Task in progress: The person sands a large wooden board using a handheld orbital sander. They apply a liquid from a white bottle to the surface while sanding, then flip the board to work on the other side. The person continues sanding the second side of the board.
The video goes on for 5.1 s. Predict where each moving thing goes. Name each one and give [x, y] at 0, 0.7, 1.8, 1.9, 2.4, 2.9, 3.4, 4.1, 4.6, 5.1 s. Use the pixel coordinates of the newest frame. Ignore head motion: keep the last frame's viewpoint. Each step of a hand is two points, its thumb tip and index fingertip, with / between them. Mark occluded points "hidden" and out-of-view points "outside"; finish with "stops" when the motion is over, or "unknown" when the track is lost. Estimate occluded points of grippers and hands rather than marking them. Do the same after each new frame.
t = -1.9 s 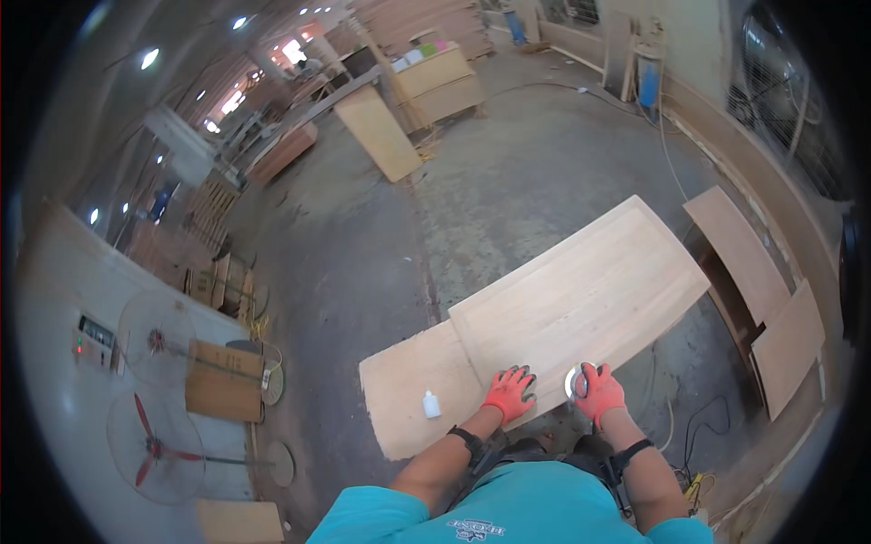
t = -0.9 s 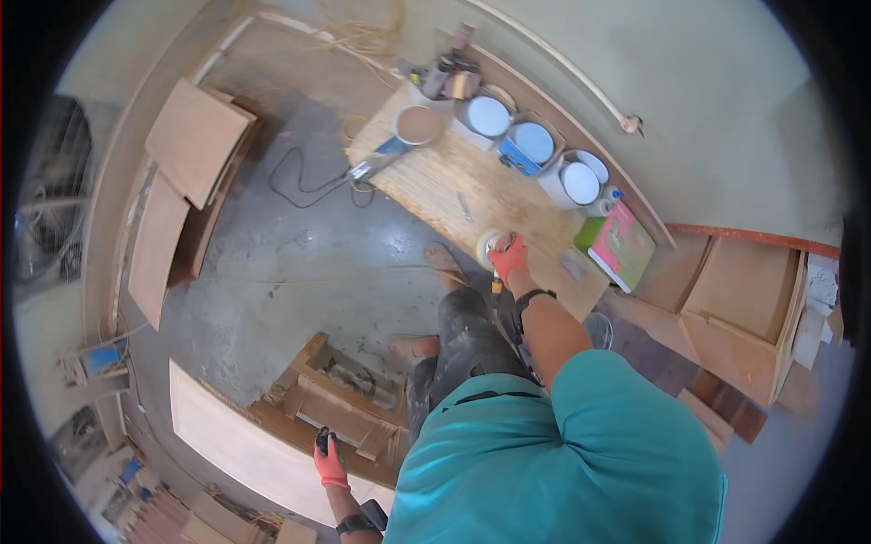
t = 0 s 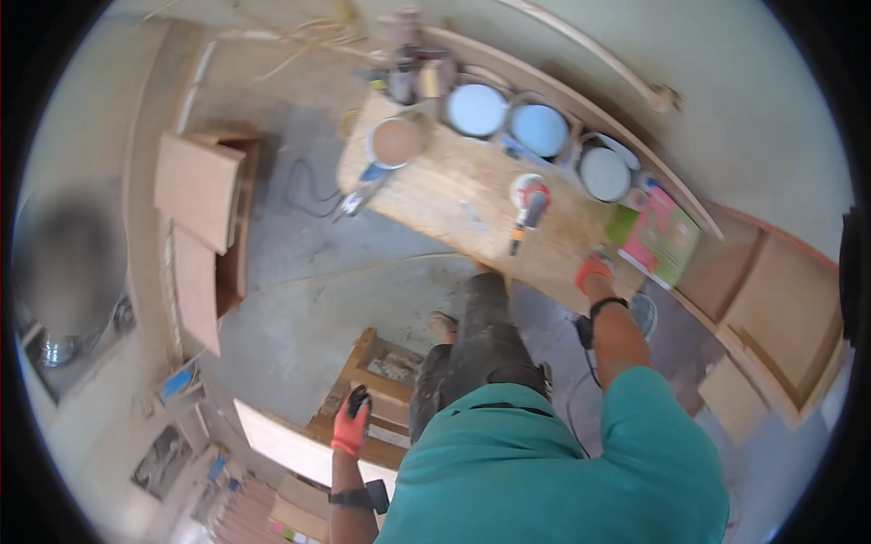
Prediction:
folded light blue sandpaper: [600, 254] [268, 467] [241, 473] [234, 468] [249, 456] [238, 399] [216, 410] [230, 439] [228, 440] [247, 460]
left hand: [366, 405]/[362, 388] [314, 433]/[304, 410] [263, 439]/[258, 435] [257, 436]/[254, 431] [278, 445]/[281, 439] [406, 469]/[427, 474] [318, 451]/[330, 464] [299, 448]/[306, 460] stops
right hand: [582, 276]/[585, 271] [312, 423]/[301, 420] [254, 432]/[249, 430] [247, 426]/[244, 425] [257, 426]/[260, 420] [244, 377]/[245, 370] [221, 384]/[214, 382] [248, 416]/[242, 408] [246, 418]/[241, 411] [259, 443]/[258, 436]

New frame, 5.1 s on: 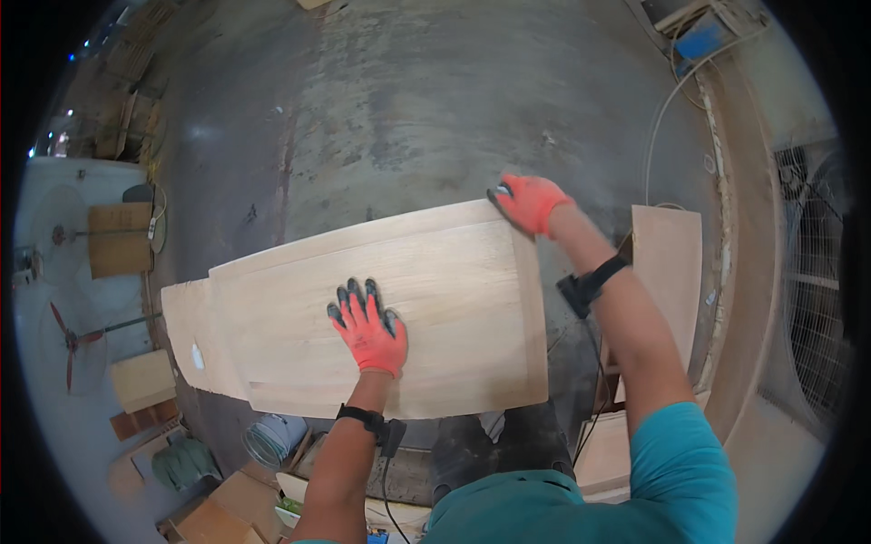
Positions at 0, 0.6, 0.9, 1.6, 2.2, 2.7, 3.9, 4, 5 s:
folded light blue sandpaper: [502, 190] [532, 282] [539, 370] [569, 358] [591, 359] [503, 394] [318, 428] [324, 426] [581, 374]
left hand: [394, 320]/[369, 294] [388, 316]/[365, 290] [385, 312]/[361, 283] [367, 287]/[349, 250] [338, 351]/[335, 321] [343, 350]/[340, 319] [363, 347]/[361, 313] [363, 348]/[360, 314] [347, 358]/[343, 328]
right hand: [494, 195]/[506, 181] [533, 282]/[535, 273] [533, 364]/[535, 348] [566, 365]/[571, 357] [591, 363]/[590, 356] [502, 399]/[501, 391] [309, 426]/[335, 432] [316, 423]/[342, 430] [575, 372]/[579, 374]

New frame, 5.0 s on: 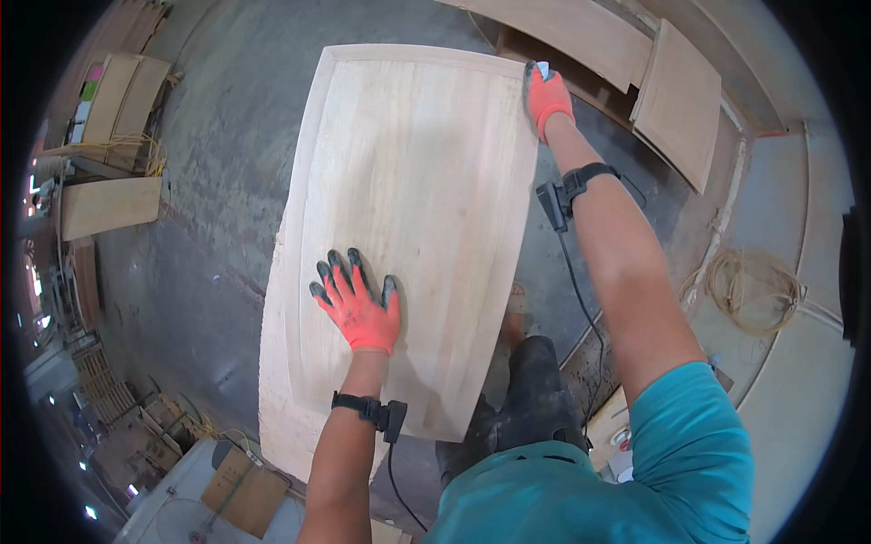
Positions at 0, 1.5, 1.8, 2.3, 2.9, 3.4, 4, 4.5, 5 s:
large light wooden panel: [408, 231] [396, 268] [386, 270] [399, 266] stops
folded light blue sandpaper: [542, 71] [583, 223] [561, 172] [566, 184] [541, 259] [513, 374] [563, 191] [557, 217] [506, 392]
left hand: [387, 284]/[352, 263] [403, 313]/[373, 286] [419, 328]/[397, 295] [418, 330]/[397, 299] [414, 328]/[393, 295] [414, 315]/[397, 280] [419, 330]/[400, 298] [418, 331]/[398, 297] [415, 318]/[397, 283]
right hand: [531, 70]/[548, 79] [577, 236]/[583, 218] [557, 177]/[560, 172] [564, 187]/[562, 182] [555, 244]/[553, 237] [515, 371]/[522, 356] [565, 188]/[564, 190] [568, 200]/[561, 201] [515, 377]/[517, 361]

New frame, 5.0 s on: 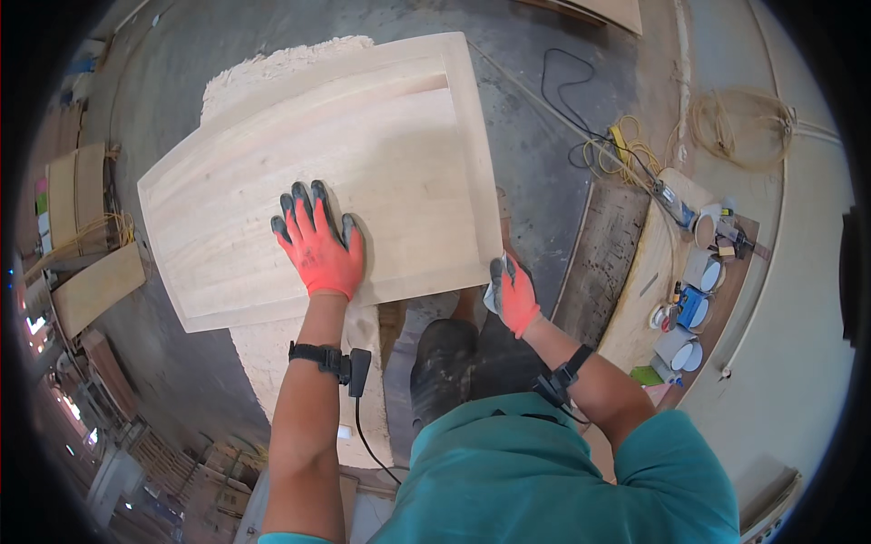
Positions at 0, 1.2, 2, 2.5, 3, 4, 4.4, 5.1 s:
folded light blue sandpaper: [494, 288] [433, 8] [418, 33] [424, 176] [429, 352] [428, 11] [426, 104] [430, 369]
left hand: [348, 229]/[316, 200] [367, 240]/[337, 216] [347, 257]/[312, 232] [339, 226]/[304, 199] [327, 213]/[294, 185] [345, 234]/[315, 213] [338, 223]/[305, 198] [325, 199]/[290, 171]
right hand: [496, 266]/[494, 248] outside/[414, 6] [427, 6]/[429, 19] [434, 148]/[438, 146] [432, 338]/[439, 318] outside/[436, 0] [430, 70]/[433, 81] [432, 364]/[438, 344]

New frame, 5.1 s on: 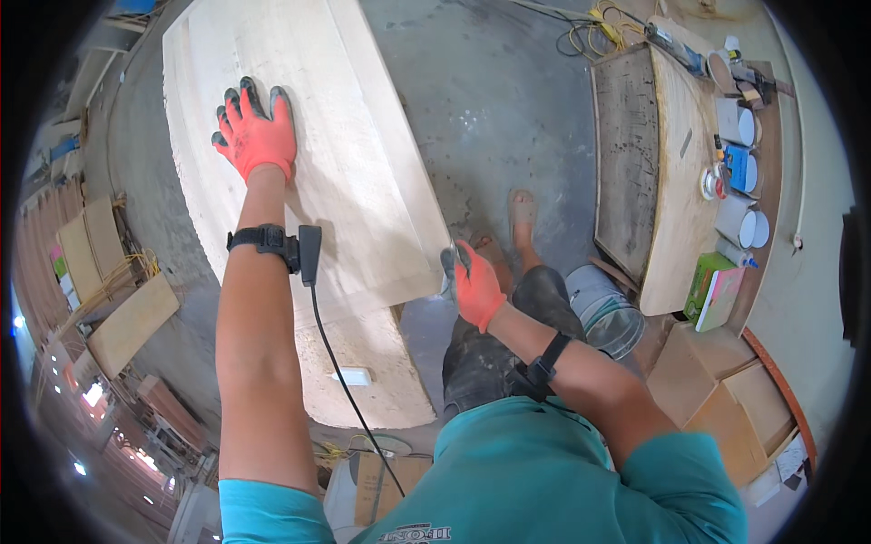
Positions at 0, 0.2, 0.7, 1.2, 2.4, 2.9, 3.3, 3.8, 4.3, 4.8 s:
large light wooden panel: [299, 150] [299, 150] [310, 158] [343, 122] stops
folded light blue sandpaper: [450, 272] [448, 300] [449, 283] [476, 221] outside outside [402, 61] [448, 283] [667, 198] [677, 188]
left hand: [278, 96]/[241, 86] [268, 113]/[231, 104] [296, 199]/[259, 180] [307, 196]/[267, 180] [338, 234]/[307, 219] [339, 234]/[305, 216] [320, 215]/[284, 198] [292, 212]/[263, 193] [328, 214]/[285, 207] [406, 291]/[348, 277]
right hand: [450, 263]/[455, 240] [454, 300]/[455, 274] [458, 234]/[436, 233] [467, 200]/[471, 190] outside outside [386, 31]/[397, 37] [453, 277]/[453, 258] [672, 184]/[680, 181] [702, 181]/[714, 170]

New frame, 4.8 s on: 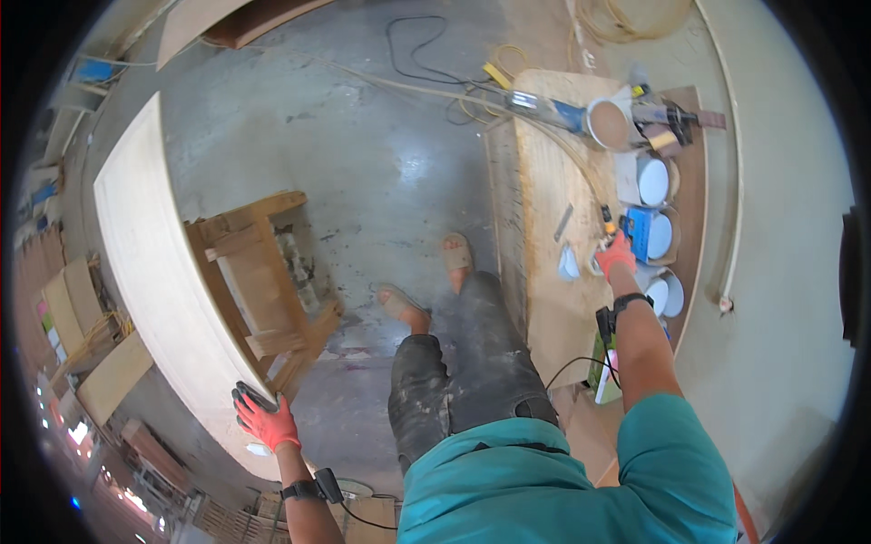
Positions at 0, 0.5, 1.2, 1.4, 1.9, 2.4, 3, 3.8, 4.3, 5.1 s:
red and white orbital sander: [607, 253] [571, 271] [260, 392] [236, 400] [98, 352] hidden [59, 306] [118, 374] [147, 371] [174, 384]
small white glue bottle: [259, 449] [259, 449] [259, 449] [259, 449] [259, 449] [259, 449] [259, 449] [259, 449] [259, 449] [235, 431]
left hand: [281, 399]/[240, 392] [390, 372]/[343, 342] [276, 376]/[286, 355] [254, 387]/[260, 366] [245, 442]/[252, 422] [217, 377]/[197, 376] [193, 335]/[181, 343] [269, 408]/[251, 400] [286, 443]/[285, 447] [245, 425]/[245, 425]
right hand: [598, 251]/[618, 234] [568, 249]/[565, 242] [332, 397]/[267, 373] [286, 397]/[231, 368] [82, 324]/[83, 317] unknown

